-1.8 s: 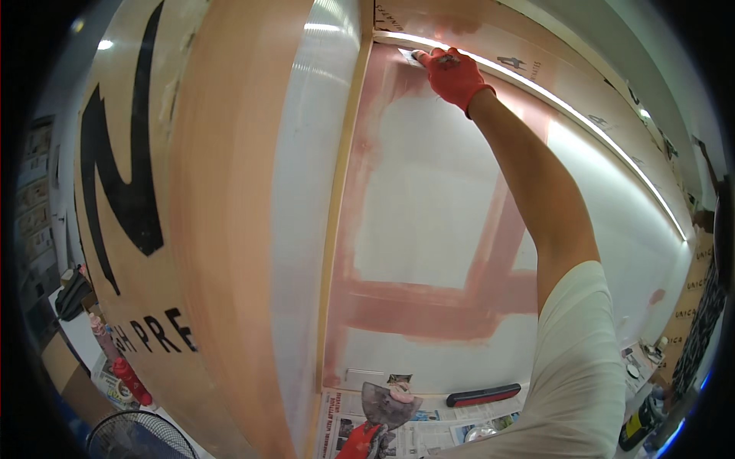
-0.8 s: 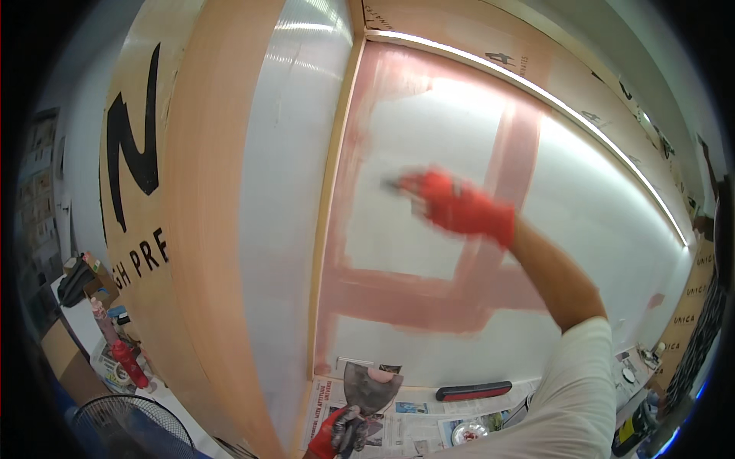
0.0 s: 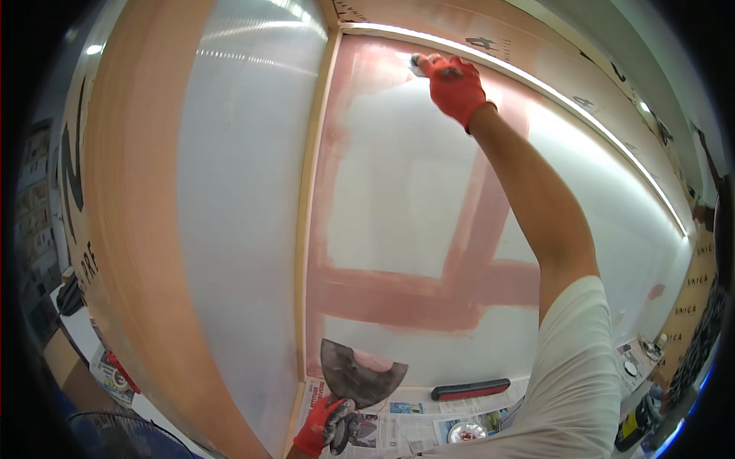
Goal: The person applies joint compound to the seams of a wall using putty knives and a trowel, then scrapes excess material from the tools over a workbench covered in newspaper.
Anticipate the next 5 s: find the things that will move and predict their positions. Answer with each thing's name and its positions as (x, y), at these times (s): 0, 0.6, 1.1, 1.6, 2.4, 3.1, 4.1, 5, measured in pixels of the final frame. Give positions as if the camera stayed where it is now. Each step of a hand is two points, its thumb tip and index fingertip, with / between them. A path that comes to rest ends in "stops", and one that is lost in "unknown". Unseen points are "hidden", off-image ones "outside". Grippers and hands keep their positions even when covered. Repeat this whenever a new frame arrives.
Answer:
wide metal taping knife with pink compound: (357, 380) (374, 390) (379, 388) (376, 390) (386, 392) (378, 389) (379, 392) (419, 402)
rectangular scraper with pale grip: (418, 65) (392, 120) (355, 48) (332, 70) (342, 56) (327, 98) (374, 114) (432, 398)
left hand: (342, 402)/(352, 404) (356, 412)/(366, 406) (362, 412)/(368, 408) (366, 411)/(369, 413) (370, 415)/(376, 410) (367, 411)/(369, 414) (368, 417)/(373, 412) (405, 430)/(407, 411)
right hand: (430, 79)/(419, 67) (425, 122)/(403, 113) (354, 62)/(360, 62) (351, 81)/(351, 69) (352, 59)/(363, 57) (346, 111)/(345, 97) (400, 120)/(386, 116) (435, 415)/(432, 389)

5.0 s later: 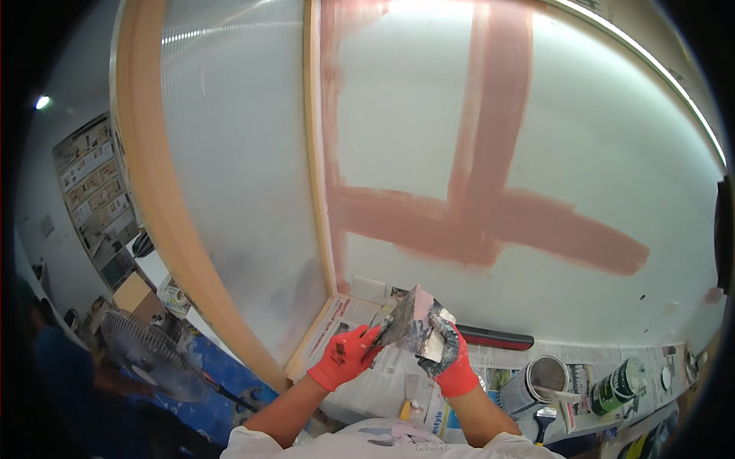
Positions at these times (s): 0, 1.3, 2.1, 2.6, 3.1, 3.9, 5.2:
wide metal taping knife with pink compound: (399, 322) (348, 344) (352, 345) (358, 359) (340, 328) (332, 357) (229, 357)
rectangular scraper with pale grip: (430, 329) (341, 75) (346, 140) (375, 368) (399, 389) (396, 378) (396, 378)
narrow putty knife with yellow handle: (408, 402) (408, 402) (408, 402) (408, 402) (412, 406) (418, 412) (347, 319)
left hand: (379, 348)/(380, 326) (350, 363)/(346, 359) (348, 362)/(346, 362) (330, 362)/(342, 373) (324, 343)/(329, 354) (322, 378)/(327, 373) (237, 379)/(237, 366)
right hand: (418, 345)/(428, 318) (366, 76)/(351, 81) (364, 144)/(357, 139) (404, 393)/(377, 371) (408, 383)/(414, 376) (421, 399)/(435, 393) (347, 327)/(352, 313)

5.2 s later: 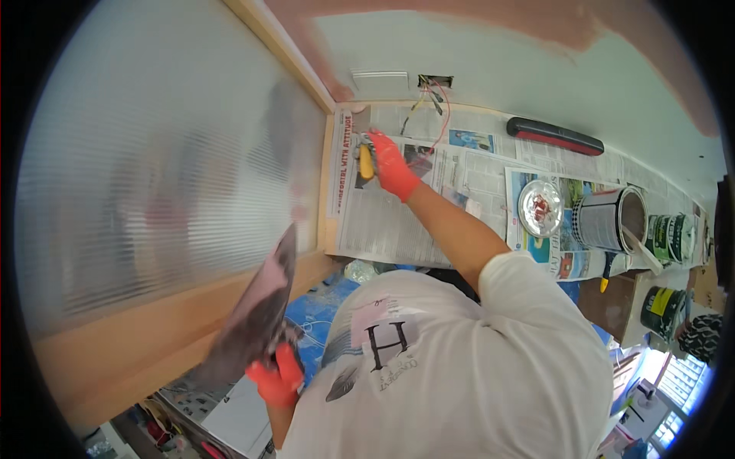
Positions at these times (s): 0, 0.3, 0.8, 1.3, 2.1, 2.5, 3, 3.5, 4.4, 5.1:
wide metal taping knife with pink compound: (255, 318) (239, 338) (251, 353) (230, 351) (232, 355) (223, 353) (221, 352) (222, 355) (219, 336) (376, 255)
narrow putty knife with yellow handle: (364, 145) (335, 134) (329, 119) (311, 102) (321, 117) (305, 104) (322, 127) (317, 107) (330, 151) (428, 220)
left hand: (282, 335)/(271, 324) (263, 365)/(231, 358) (269, 374)/(247, 355) (258, 367)/(218, 355) (261, 370)/(223, 358) (250, 369)/(239, 359) (253, 373)/(222, 356) (252, 374)/(225, 364) (247, 355)/(238, 354) (333, 291)/(344, 270)
right hand: (369, 155)/(367, 133) (334, 127)/(330, 129) (332, 107)/(325, 114) (318, 93)/(312, 99) (329, 105)/(320, 114) (314, 95)/(305, 103) (329, 118)/(324, 120) (326, 93)/(314, 104) (330, 147)/(328, 137) (465, 239)/(428, 219)

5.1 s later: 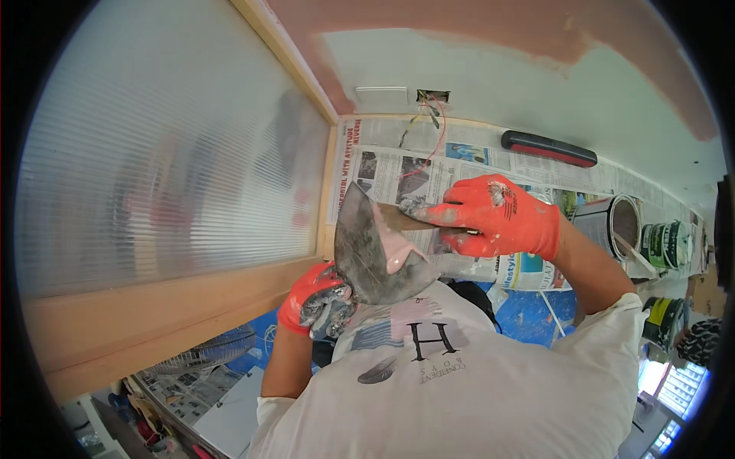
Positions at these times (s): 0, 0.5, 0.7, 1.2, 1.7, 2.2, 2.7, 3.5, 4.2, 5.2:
wide metal taping knife with pink compound: (373, 258) (253, 284) (239, 297) (247, 304) (241, 304) (245, 285) (284, 291) (231, 383) (211, 354) (249, 309)
narrow putty knife with yellow handle: (423, 220) (363, 166) (342, 147) (330, 129) (321, 112) (329, 129) (376, 205) (333, 125) (302, 75) (320, 164)
left hand: (330, 290)/(342, 272) (238, 318)/(243, 284) (241, 336)/(237, 305) (247, 340)/(229, 312) (244, 339)/(226, 312) (251, 326)/(239, 294) (260, 312)/(276, 296) (218, 383)/(204, 352) (214, 372)/(197, 339) (235, 319)/(243, 302)
right hand: (458, 240)/(422, 218) (357, 176)/(351, 158) (336, 143)/(333, 140) (331, 119)/(327, 118) (321, 103)/(315, 104) (318, 142)/(319, 115) (410, 214)/(374, 202) (329, 116)/(327, 121) (304, 65)/(295, 76) (320, 207)/(290, 155)

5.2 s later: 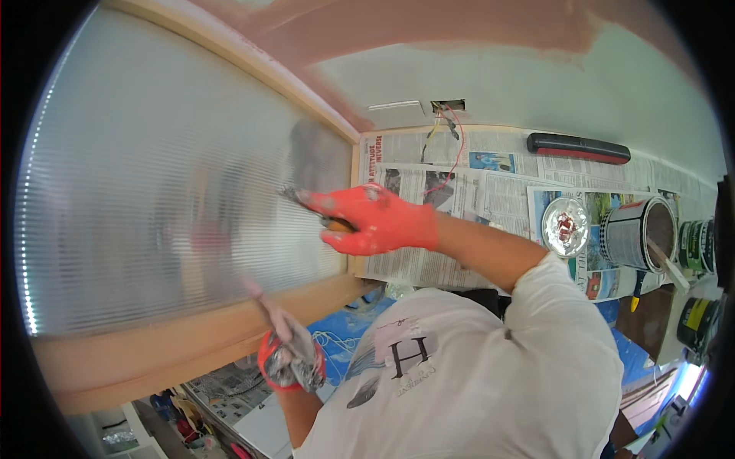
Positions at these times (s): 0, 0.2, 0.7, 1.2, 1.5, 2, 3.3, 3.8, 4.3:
wide metal taping knife with pink compound: (281, 325) (313, 289) (340, 278) (345, 277) (353, 275) (365, 284) (467, 252) (457, 265) (450, 217)
rectangular scraper with pale grip: (483, 235) (483, 235) (483, 235) (483, 235) (479, 244) (488, 247) (574, 232) (539, 283) (502, 246)
narrow putty knife with yellow handle: (316, 211) (329, 268) (395, 277) (426, 236) (429, 245) stops
left hand: (268, 334)/(276, 319) (299, 319)/(308, 307) (323, 312)/(344, 285) (335, 305)/(349, 300) (337, 305)/(348, 305) (356, 309)/(369, 309) (421, 277)/(431, 264) (412, 270)/(421, 261) (439, 230)/(447, 206)
right hand: (331, 240)/(299, 194) (384, 268)/(333, 254) (421, 278)/(383, 258) (432, 264)/(432, 235) (476, 253)/(496, 217) (502, 248)/(510, 231) (565, 258)/(574, 222) (538, 302)/(527, 284) (496, 272)/(517, 226)

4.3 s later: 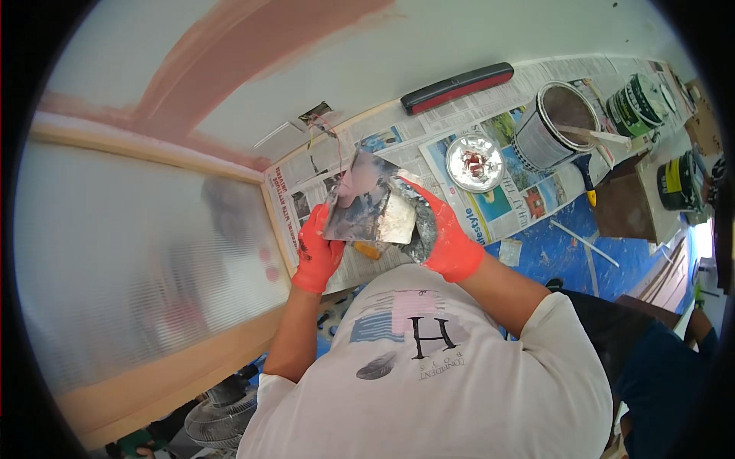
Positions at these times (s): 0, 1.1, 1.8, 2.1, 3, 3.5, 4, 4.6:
wide metal taping knife with pink compound: (341, 207) (302, 231) (300, 231) (300, 232) (300, 233) (301, 233) (299, 233) (325, 155)
rectangular scraper with pale grip: (374, 204) (370, 129) (375, 124) (377, 118) (358, 129) (356, 127) (353, 118) (415, 144)
left hand: (338, 221)/(333, 198) (313, 247)/(311, 244) (312, 247)/(309, 245) (313, 248)/(310, 246) (312, 249)/(310, 248) (313, 250)/(308, 246) (313, 249)/(309, 247) (331, 184)/(320, 170)
right hand: (392, 232)/(393, 182) (373, 121)/(377, 119) (378, 119)/(379, 119) (382, 107)/(383, 109) (357, 127)/(359, 131) (356, 147)/(355, 137) (360, 109)/(348, 104) (412, 161)/(417, 151)

